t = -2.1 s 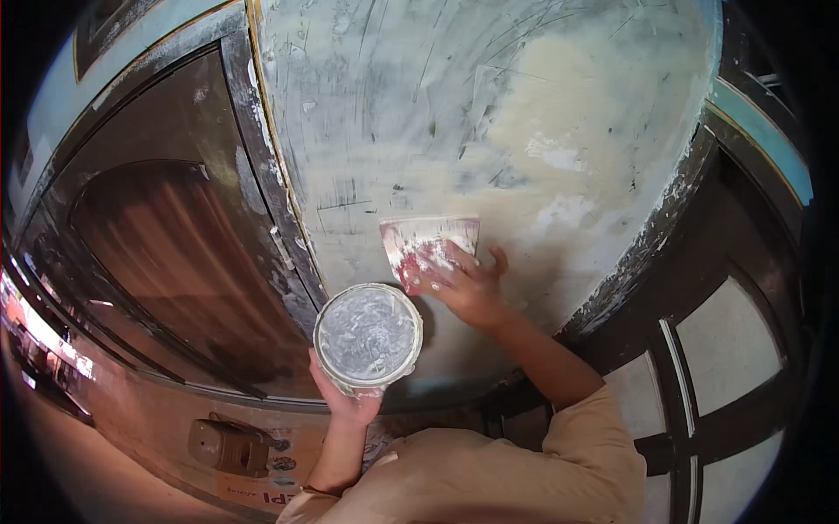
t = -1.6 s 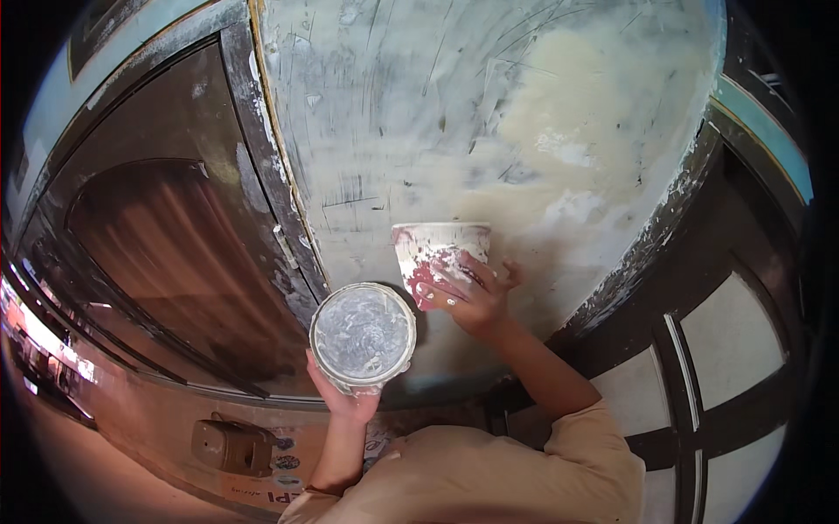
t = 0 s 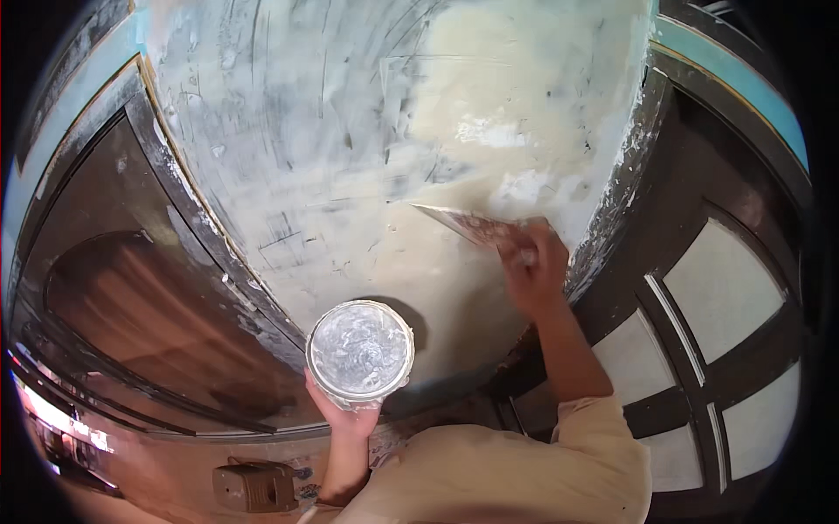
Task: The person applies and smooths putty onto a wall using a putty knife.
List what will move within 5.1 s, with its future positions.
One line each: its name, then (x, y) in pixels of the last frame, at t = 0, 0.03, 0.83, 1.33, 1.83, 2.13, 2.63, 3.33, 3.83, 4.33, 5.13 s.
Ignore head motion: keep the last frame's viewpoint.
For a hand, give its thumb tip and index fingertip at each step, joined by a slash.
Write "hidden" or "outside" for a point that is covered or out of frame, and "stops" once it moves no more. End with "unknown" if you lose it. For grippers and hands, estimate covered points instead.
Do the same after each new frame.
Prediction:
round putty container: (361, 350) (364, 348) (416, 334) (467, 312) (471, 313) (456, 283) (452, 219) (410, 263) (381, 292) (394, 291) (395, 324)
red putty knife: (475, 228) (476, 216) (613, 174) (590, 49) (681, 3) (622, 191) (528, 215) (480, 274) (589, 5) outside (586, 37)
left hand: (305, 368)/(334, 335) (307, 366)/(337, 333) (353, 350)/(387, 315) (404, 325)/(444, 291) (406, 332)/(444, 297) (384, 312)/(424, 267) (366, 270)/(402, 212) (361, 331)/(392, 255) (321, 372)/(339, 291) (323, 370)/(349, 291) (329, 365)/(365, 312)
right hand: (508, 244)/(512, 235) (507, 226)/(515, 220) (630, 179)/(631, 179) (613, 42)/(635, 43) (706, 17)/(705, 16) (649, 202)/(659, 174) (559, 210)/(567, 183) (509, 285)/(496, 252) (613, 72)/(618, 24) (610, 12)/outside (597, 75)/(594, 51)

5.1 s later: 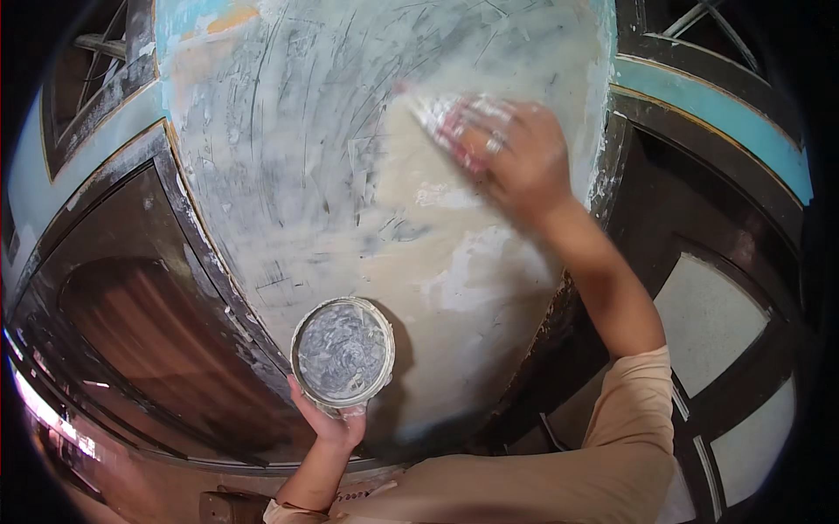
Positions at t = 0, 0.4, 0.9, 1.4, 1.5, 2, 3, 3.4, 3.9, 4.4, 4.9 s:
round putty container: (342, 352) (353, 364) (377, 362) (400, 359) (400, 360) (420, 361) (459, 340) (470, 339) (479, 334) (465, 333) (480, 337)
red putty knife: (452, 124) (439, 209) (469, 214) (470, 247) (499, 214) (505, 199) (548, 140) (562, 217) (560, 240) (560, 239) (592, 234)
right hand: (469, 153)/(453, 137) (459, 238)/(443, 228) (488, 240)/(478, 228) (493, 258)/(477, 253) (520, 229)/(509, 217) (521, 223)/(506, 213) (558, 169)/(546, 162) (564, 239)/(558, 231) (561, 256)/(558, 250) (564, 256)/(557, 245) (590, 255)/(595, 234)

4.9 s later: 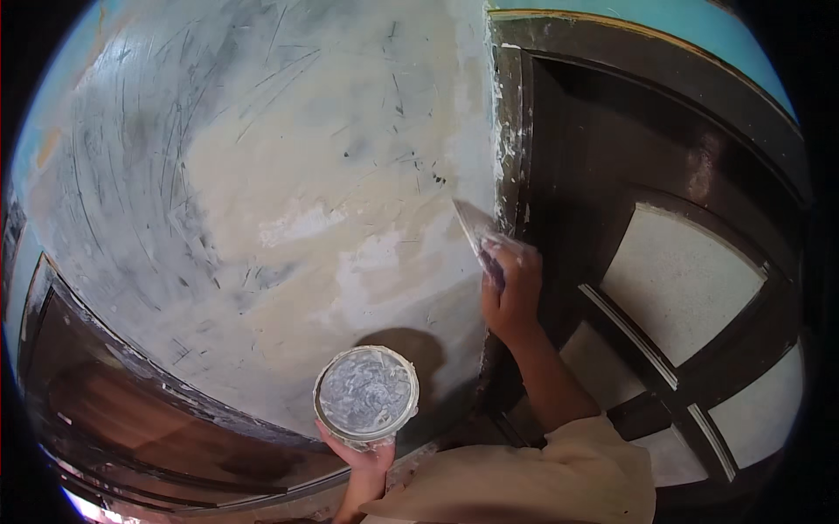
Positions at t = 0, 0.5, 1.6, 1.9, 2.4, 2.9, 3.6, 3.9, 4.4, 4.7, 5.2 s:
round putty container: (367, 394) (380, 388) (361, 394) (364, 400) (331, 402) (332, 394) (317, 406) (323, 402) (306, 415) (317, 415) (308, 433)
red putty knife: (485, 241) (444, 256) (422, 290) (449, 210) (396, 295) (389, 209) (459, 207) (399, 223) (456, 195) (388, 207) (415, 256)
left hand: (328, 426)/(328, 393) (379, 425)/(336, 400) (316, 429)/(334, 390) (314, 429)/(335, 392) (297, 436)/(293, 405) (335, 427)/(291, 402) (269, 432)/(291, 395) (275, 426)/(298, 391) (319, 443)/(276, 409) (298, 443)/(290, 413) (312, 478)/(274, 442)
right hand: (488, 270)/(487, 243) (454, 288)/(438, 260) (429, 316)/(411, 303) (451, 245)/(444, 223) (416, 318)/(396, 307) (397, 203)/(417, 189) (472, 203)/(484, 186) (415, 223)/(435, 205) (471, 192)/(479, 179) (402, 242)/(401, 223) (447, 265)/(451, 249)

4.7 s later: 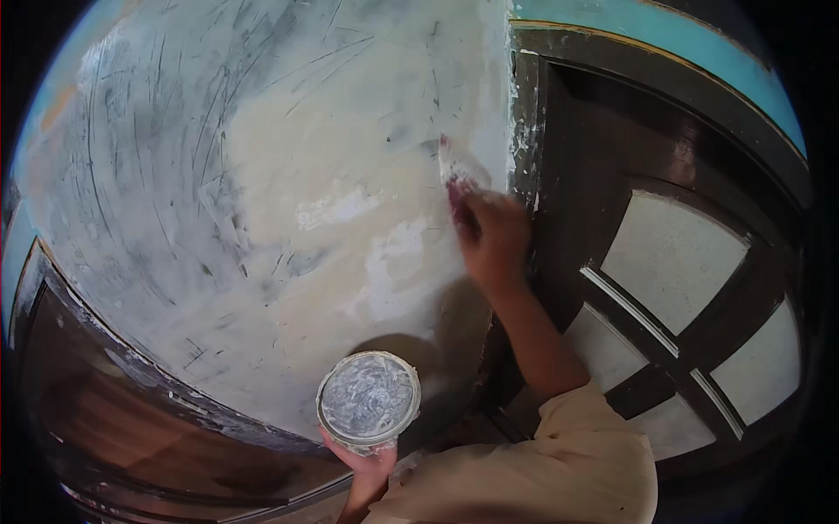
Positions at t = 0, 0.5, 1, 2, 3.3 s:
round putty container: (370, 400) (369, 417) (377, 423) (402, 421) (406, 383)
red putty knife: (458, 181) (489, 221) (465, 186) (492, 246) (482, 264)
left hand: (356, 430)/(335, 403) (377, 465)/(330, 433) (343, 467)/(335, 425) (382, 458)/(359, 427) (369, 416)/(374, 388)
right hand: (469, 212)/(470, 195) (521, 227)/(518, 215) (481, 173)/(488, 183) (505, 252)/(503, 235) (494, 290)/(482, 264)

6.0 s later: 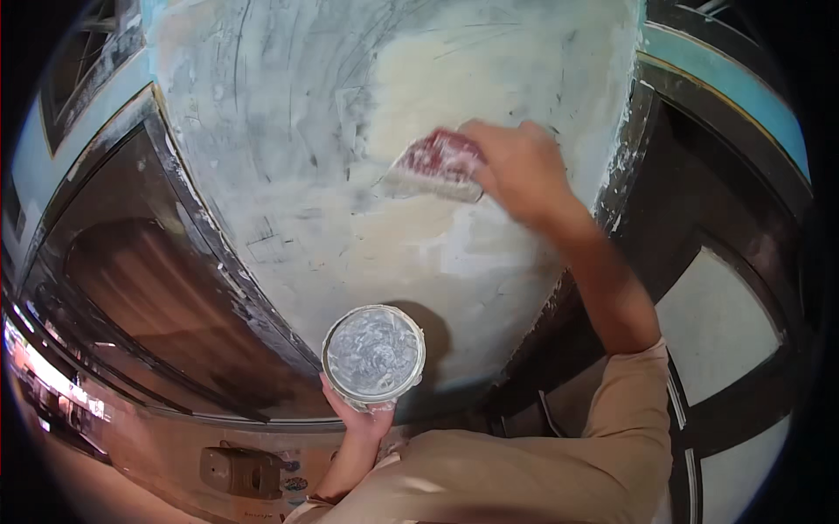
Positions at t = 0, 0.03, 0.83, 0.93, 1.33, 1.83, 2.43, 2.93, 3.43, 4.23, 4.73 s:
round putty container: (374, 354) (366, 355) (311, 357) (305, 360) (282, 363) (260, 354) (253, 357) (204, 339) (138, 251) (150, 229) (158, 247)
red putty knife: (438, 166) (436, 125) hidden hidden hidden outside (90, 82) (85, 151) (216, 230) (197, 226) (147, 232)
left hand: (329, 383)/(347, 343) (318, 379)/(342, 343) (260, 372)/(292, 339) (254, 374)/(287, 343) (234, 374)/(267, 342) (217, 369)/(246, 336) (212, 372)/(238, 340) (163, 362)/(184, 320) (104, 314)/(114, 252) (107, 287)/(139, 217) (122, 304)/(152, 239)
right hand: (461, 187)/(465, 168) (469, 137)/(477, 117) unknown

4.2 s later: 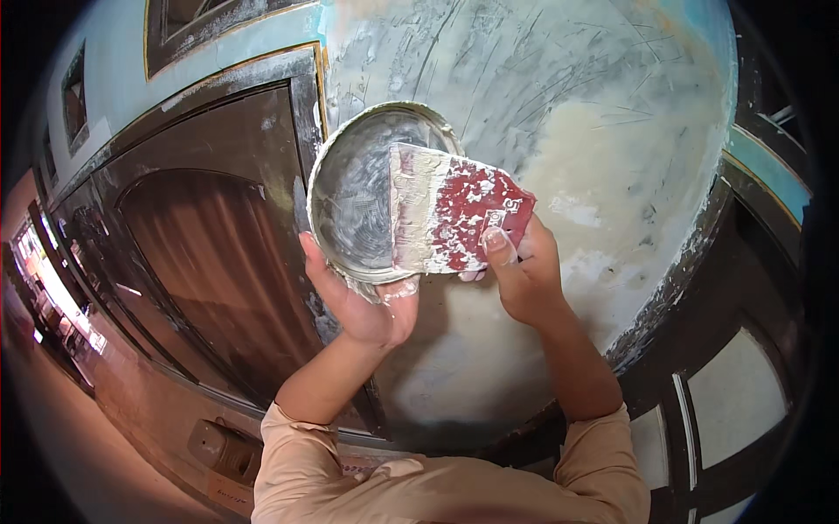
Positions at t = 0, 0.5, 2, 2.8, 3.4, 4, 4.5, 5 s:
round putty container: (384, 193) (372, 214) (353, 251) (364, 323) (374, 339) (369, 349) (346, 358) (357, 311)
red putty knife: (455, 212) (439, 196) (469, 9) (413, 116) (433, 37) (418, 101) (347, 144) (469, 310)
left hand: (293, 232)/(354, 174) (294, 259)/(353, 203) (279, 289)/(317, 241) (297, 337)/(343, 303) (312, 352)/(353, 320) (310, 362)/(350, 329) (287, 373)/(321, 339) (297, 333)/(332, 297)
right hand: (487, 229)/(470, 208) (490, 224)/(461, 207) (518, 36)/(482, 19) (446, 145)/(420, 136) (465, 80)/(438, 63) (429, 161)/(411, 135) (367, 188)/(351, 174) (483, 322)/(485, 304)

